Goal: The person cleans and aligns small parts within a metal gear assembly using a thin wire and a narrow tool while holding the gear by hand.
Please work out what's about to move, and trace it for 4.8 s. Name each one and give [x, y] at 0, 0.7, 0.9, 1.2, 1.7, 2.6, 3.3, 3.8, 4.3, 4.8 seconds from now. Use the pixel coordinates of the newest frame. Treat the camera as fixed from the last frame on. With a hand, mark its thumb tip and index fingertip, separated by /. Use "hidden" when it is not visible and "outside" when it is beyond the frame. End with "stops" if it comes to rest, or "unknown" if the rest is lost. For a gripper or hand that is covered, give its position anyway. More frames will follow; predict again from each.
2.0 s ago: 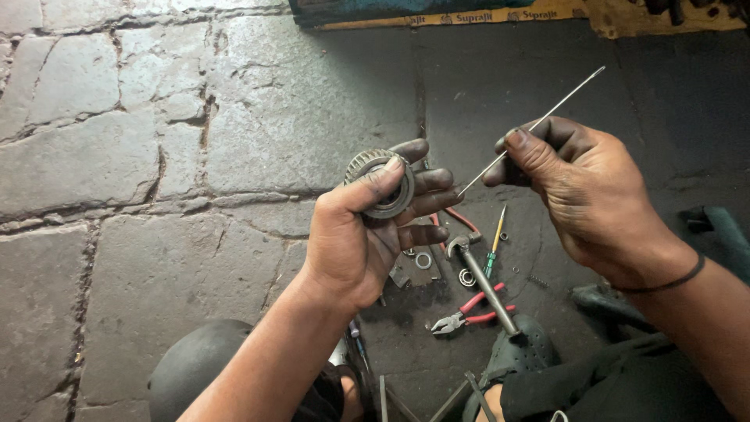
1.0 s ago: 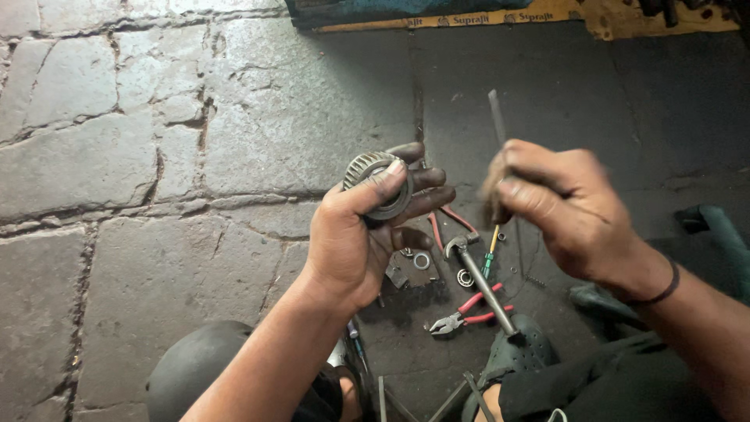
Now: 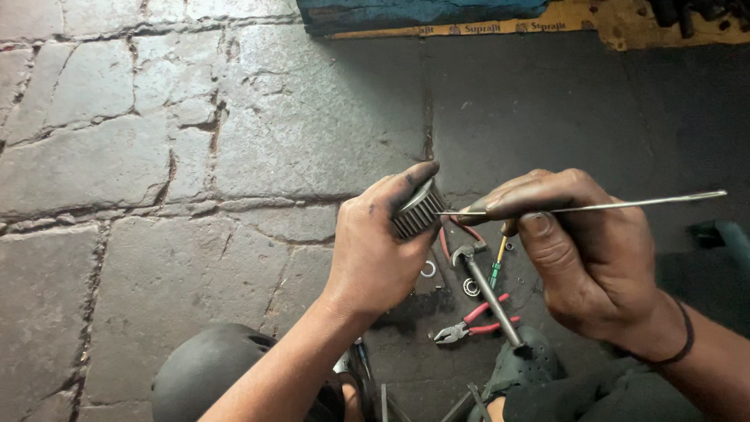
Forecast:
thin metal wire pick: [581, 209] [558, 224] [548, 243] [555, 248] [528, 271] [500, 306] [541, 312] [542, 324] [520, 314] [539, 292]
left hand: [434, 216]/[429, 160] [435, 221]/[438, 162] [433, 222]/[436, 165] [437, 218]/[434, 169] [431, 217]/[434, 164] [435, 218]/[437, 167] [445, 222]/[442, 165] [447, 225]/[445, 173] [440, 223]/[445, 167] [442, 223]/[442, 167]
right hand: [526, 219]/[502, 206] [511, 229]/[487, 214] [491, 240]/[474, 226] [493, 247]/[477, 238] [466, 262]/[464, 243] [445, 270]/[442, 261] [475, 284]/[467, 267] [479, 279]/[465, 276] [470, 292]/[458, 262] [475, 271]/[464, 255]

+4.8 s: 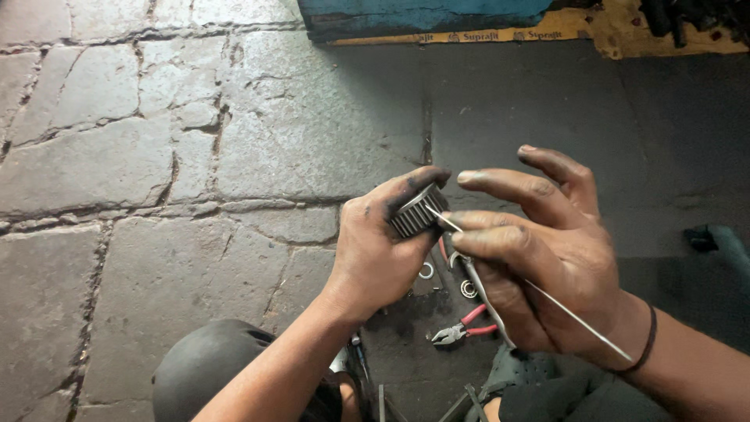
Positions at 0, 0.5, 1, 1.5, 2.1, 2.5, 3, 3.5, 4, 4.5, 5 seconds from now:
toothed metal gear: [418, 211] [418, 213] [420, 215] [417, 217] [365, 205] [350, 222] [375, 207] [403, 203] [402, 200] [408, 199] [412, 204]
thin metal wire pick: [530, 284] [551, 279] [562, 273] [561, 265] [491, 222] [499, 216] [509, 210] [560, 248] [519, 251] [540, 235] [537, 220]
left hand: [438, 221]/[438, 167] [442, 227]/[440, 169] [442, 226]/[444, 171] [441, 225]/[440, 172] [398, 217]/[401, 167] [396, 221]/[390, 183] [409, 217]/[398, 175] [435, 207]/[425, 161] [438, 204]/[420, 156] [448, 201]/[424, 165] [454, 209]/[428, 172]
right hand: [469, 264]/[458, 249] [495, 253]/[472, 252] [498, 249]/[483, 244] [493, 243]/[472, 242] [469, 217]/[464, 201] [453, 227]/[446, 214] [492, 214]/[476, 195] [498, 232]/[482, 215] [461, 241]/[470, 218] [471, 232]/[463, 210] [484, 212]/[495, 172]

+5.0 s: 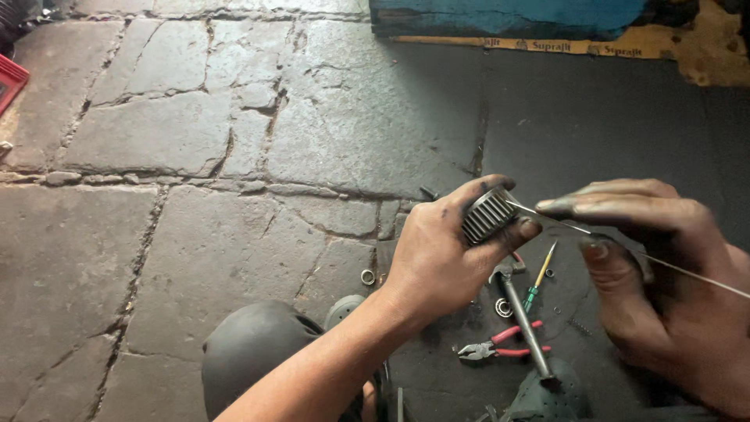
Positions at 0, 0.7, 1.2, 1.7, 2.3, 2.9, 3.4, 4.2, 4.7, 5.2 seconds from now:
thin metal wire pick: [646, 256] [648, 254] [645, 262] [680, 254] [693, 283] [669, 289] [672, 292] [668, 283] [670, 279] [655, 281]
left hand: [539, 228]/[507, 184] [535, 220]/[506, 179] [529, 220]/[502, 174] [532, 231]/[512, 179] [516, 234]/[515, 189] [525, 239]/[516, 199] [528, 237]/[517, 199] [522, 241]/[517, 201] [528, 238]/[516, 200] [514, 240]/[516, 198]
right hand: [579, 238]/[602, 197] [583, 234]/[594, 204] [558, 232]/[567, 211] [586, 230]/[587, 207] [585, 257]/[581, 231] [560, 258]/[571, 234] [556, 257]/[570, 233] [556, 247]/[559, 222] [556, 249]/[558, 218] [544, 248]/[543, 220]

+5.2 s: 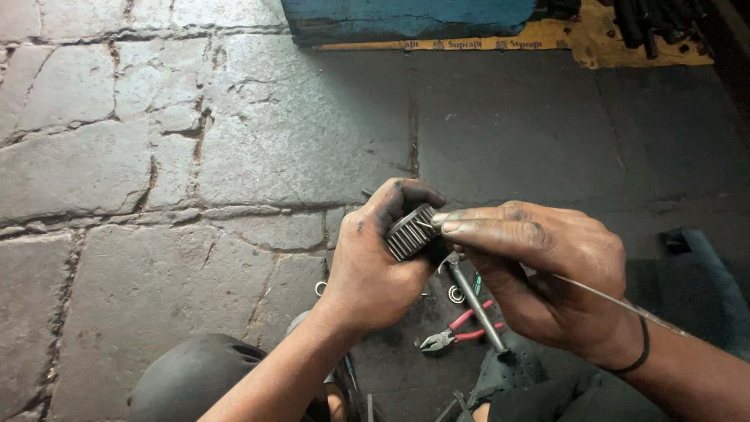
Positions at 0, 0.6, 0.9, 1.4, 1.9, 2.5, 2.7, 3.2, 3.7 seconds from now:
toothed metal gear: [412, 232] [413, 232] [412, 231] [412, 231] [413, 233] [419, 234] [424, 234] [426, 228] [430, 227]
thin metal wire pick: [555, 275] [575, 267] [561, 268] [578, 263] [578, 259] [574, 259] [559, 257] stops
left hand: [441, 246]/[436, 205] [452, 242]/[433, 205] [449, 243]/[433, 205] [451, 240]/[432, 203] [446, 241]/[432, 206] [446, 243]/[434, 210] [451, 239]/[437, 204] stops
right hand: [460, 255]/[453, 229] [480, 251]/[477, 221] [474, 250]/[469, 225] [477, 245]/[475, 223] [474, 246]/[473, 221] [472, 242]/[469, 218] stops

